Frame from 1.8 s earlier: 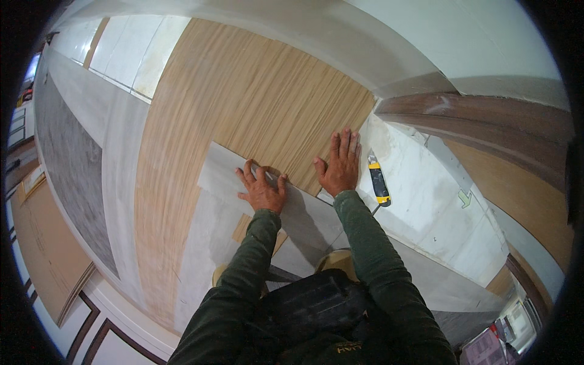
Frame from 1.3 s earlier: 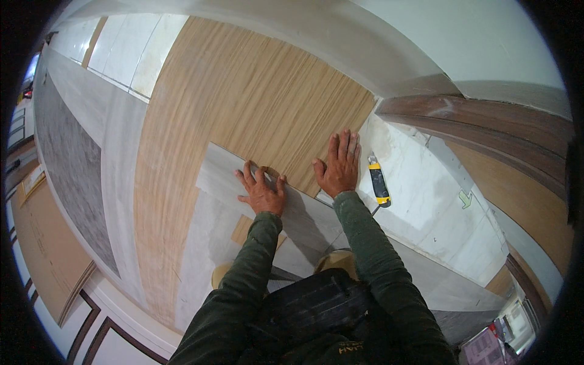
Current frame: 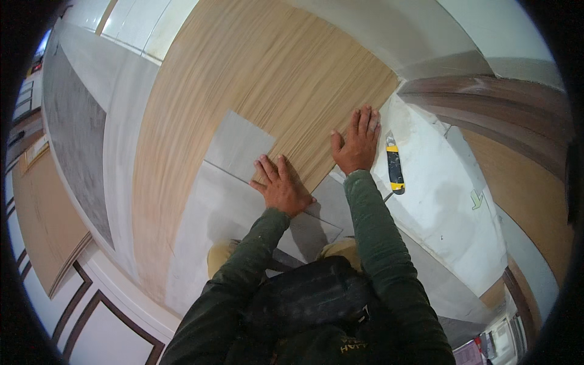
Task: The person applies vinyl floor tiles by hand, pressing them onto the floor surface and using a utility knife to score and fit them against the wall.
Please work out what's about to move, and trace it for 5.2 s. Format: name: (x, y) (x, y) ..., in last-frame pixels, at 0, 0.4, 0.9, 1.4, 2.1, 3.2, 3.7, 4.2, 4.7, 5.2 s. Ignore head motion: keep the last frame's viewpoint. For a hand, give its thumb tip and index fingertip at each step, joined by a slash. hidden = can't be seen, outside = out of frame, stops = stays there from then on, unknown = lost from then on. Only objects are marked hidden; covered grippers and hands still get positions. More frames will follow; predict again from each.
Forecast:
grey vinyl plank: (261, 214) (259, 218) (259, 218) (259, 218) (259, 218) (259, 218) (259, 218) (259, 218) (262, 226) (264, 211)
light oak vinyl plank: (331, 135) (332, 139) (331, 139) (331, 137) (333, 136) (332, 135) (333, 135) (324, 135) (310, 150) (310, 150)
left hand: (311, 201)/(278, 158) (305, 198)/(280, 157) (305, 197)/(281, 157) (304, 199)/(280, 159) (304, 200)/(281, 160) (304, 200)/(282, 160) (306, 202)/(283, 161) (314, 197)/(290, 153) (285, 176)/(244, 151) (218, 172)/(199, 164)

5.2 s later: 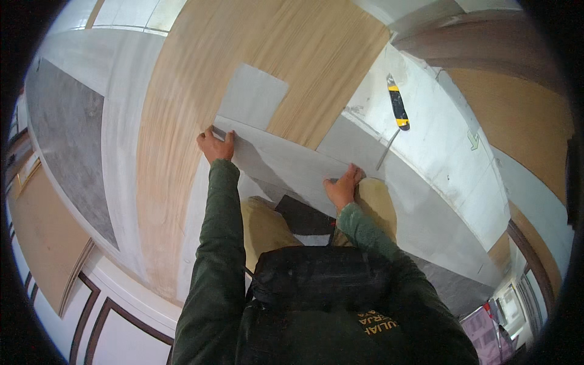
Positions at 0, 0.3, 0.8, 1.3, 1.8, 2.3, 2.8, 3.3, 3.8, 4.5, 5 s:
grey vinyl plank: (281, 164) (286, 163) (283, 155) (288, 141) (289, 147) (282, 146) (282, 146) (282, 146) (282, 146) (292, 147) (300, 125)
light oak vinyl plank: (321, 98) (321, 98) (321, 98) (321, 98) (321, 98) (334, 87) (335, 90) (332, 95) (329, 95) (332, 89) (332, 89)
left hand: (232, 131)/(211, 126) (235, 132)/(214, 128) (221, 119)/(196, 119) (220, 98)/(204, 103) (232, 117)/(213, 114) (310, 102)/(304, 88) (309, 105)/(306, 90) (306, 104)/(302, 89) (303, 105)/(297, 89) (233, 115)/(209, 116) (251, 86)/(227, 76)
right hand: (327, 179)/(355, 164) (334, 176)/(358, 166) (349, 169)/(364, 160) (359, 155)/(370, 146) (362, 137)/(372, 129) (365, 90)/(370, 91) (364, 90)/(369, 93) (358, 88)/(362, 92) (358, 111)/(367, 110) (349, 160)/(363, 156) (359, 154)/(371, 155)

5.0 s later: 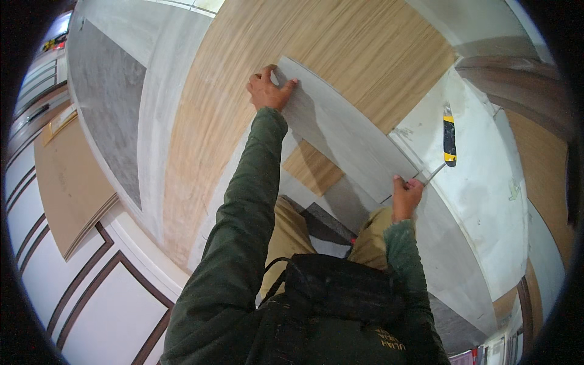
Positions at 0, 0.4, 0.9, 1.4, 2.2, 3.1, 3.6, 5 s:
right hand: (397, 176)/(408, 179) (396, 178)/(408, 183) (397, 180)/(406, 185) (400, 177)/(405, 183) (402, 175)/(402, 184) (405, 177)/(405, 184) (409, 176)/(409, 185) (410, 178)/(411, 187)

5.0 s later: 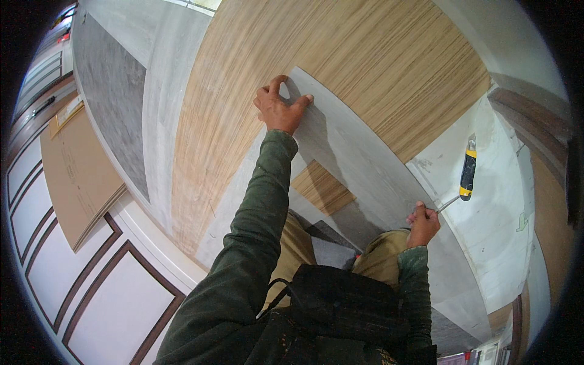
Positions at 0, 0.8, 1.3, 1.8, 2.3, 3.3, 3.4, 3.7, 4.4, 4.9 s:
yellow and black utility knife: (468, 171) (468, 171) (468, 171) (468, 171) (469, 165) (358, 126) (357, 125) (368, 145) (385, 144) (380, 142)
left hand: (309, 100)/(285, 81) (333, 112)/(306, 93) (384, 166)/(332, 116) (387, 162)/(331, 114) (392, 161)/(336, 113) (390, 156)/(346, 121) (389, 155)/(347, 121) (382, 150)/(346, 122) (388, 153)/(341, 121) (386, 152)/(341, 121)
right hand: (420, 202)/(421, 210) (418, 200)/(417, 209) (414, 200)/(413, 209) (413, 198)/(412, 206) (459, 172)/(477, 168) (367, 137)/(362, 110) (366, 138)/(362, 110) (373, 156)/(368, 127) (383, 149)/(392, 146) (378, 148)/(390, 145)

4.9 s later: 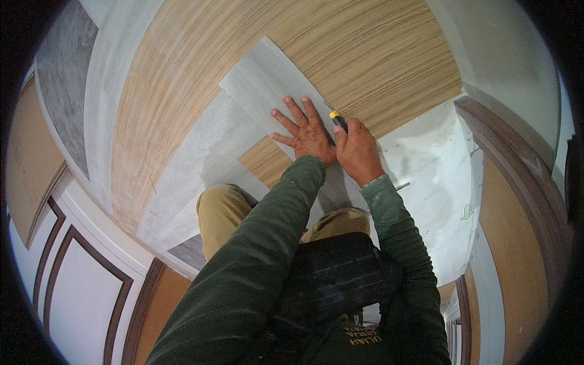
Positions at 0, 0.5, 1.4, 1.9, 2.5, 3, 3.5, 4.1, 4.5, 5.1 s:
yellow and black utility knife: (340, 124) (342, 123) (335, 117) (334, 113) (337, 113) (355, 139) (362, 149) (366, 156) (377, 168) (405, 185)
left hand: (341, 133)/(300, 98) (337, 128)/(301, 98) (333, 122)/(299, 97) (337, 123)/(297, 93) (339, 123)/(300, 93) (345, 140)/(299, 92) (346, 144)/(297, 92) (347, 143)/(298, 91) (345, 141)/(295, 90) (343, 147)/(345, 114)
right hand: (336, 129)/(348, 128) (335, 127)/(347, 125) (331, 122)/(342, 125) (330, 117)/(342, 122) (334, 122)/(346, 126) (350, 146)/(361, 149) (358, 156)/(367, 160) (363, 164)/(371, 168) (371, 176)/(379, 180) (400, 191)/(411, 191)

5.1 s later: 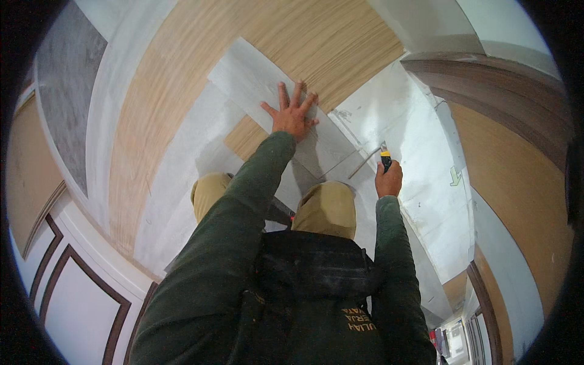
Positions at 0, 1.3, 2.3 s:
grey vinyl plank: (287, 114) (200, 122) (200, 122)
light oak vinyl plank: (328, 80) (322, 101) (376, 184)
left hand: (314, 124)/(311, 94) (274, 131)/(265, 124) (293, 184)/(290, 149)
right hand: (380, 163)/(391, 162) (308, 139)/(311, 143) (450, 243)/(443, 200)

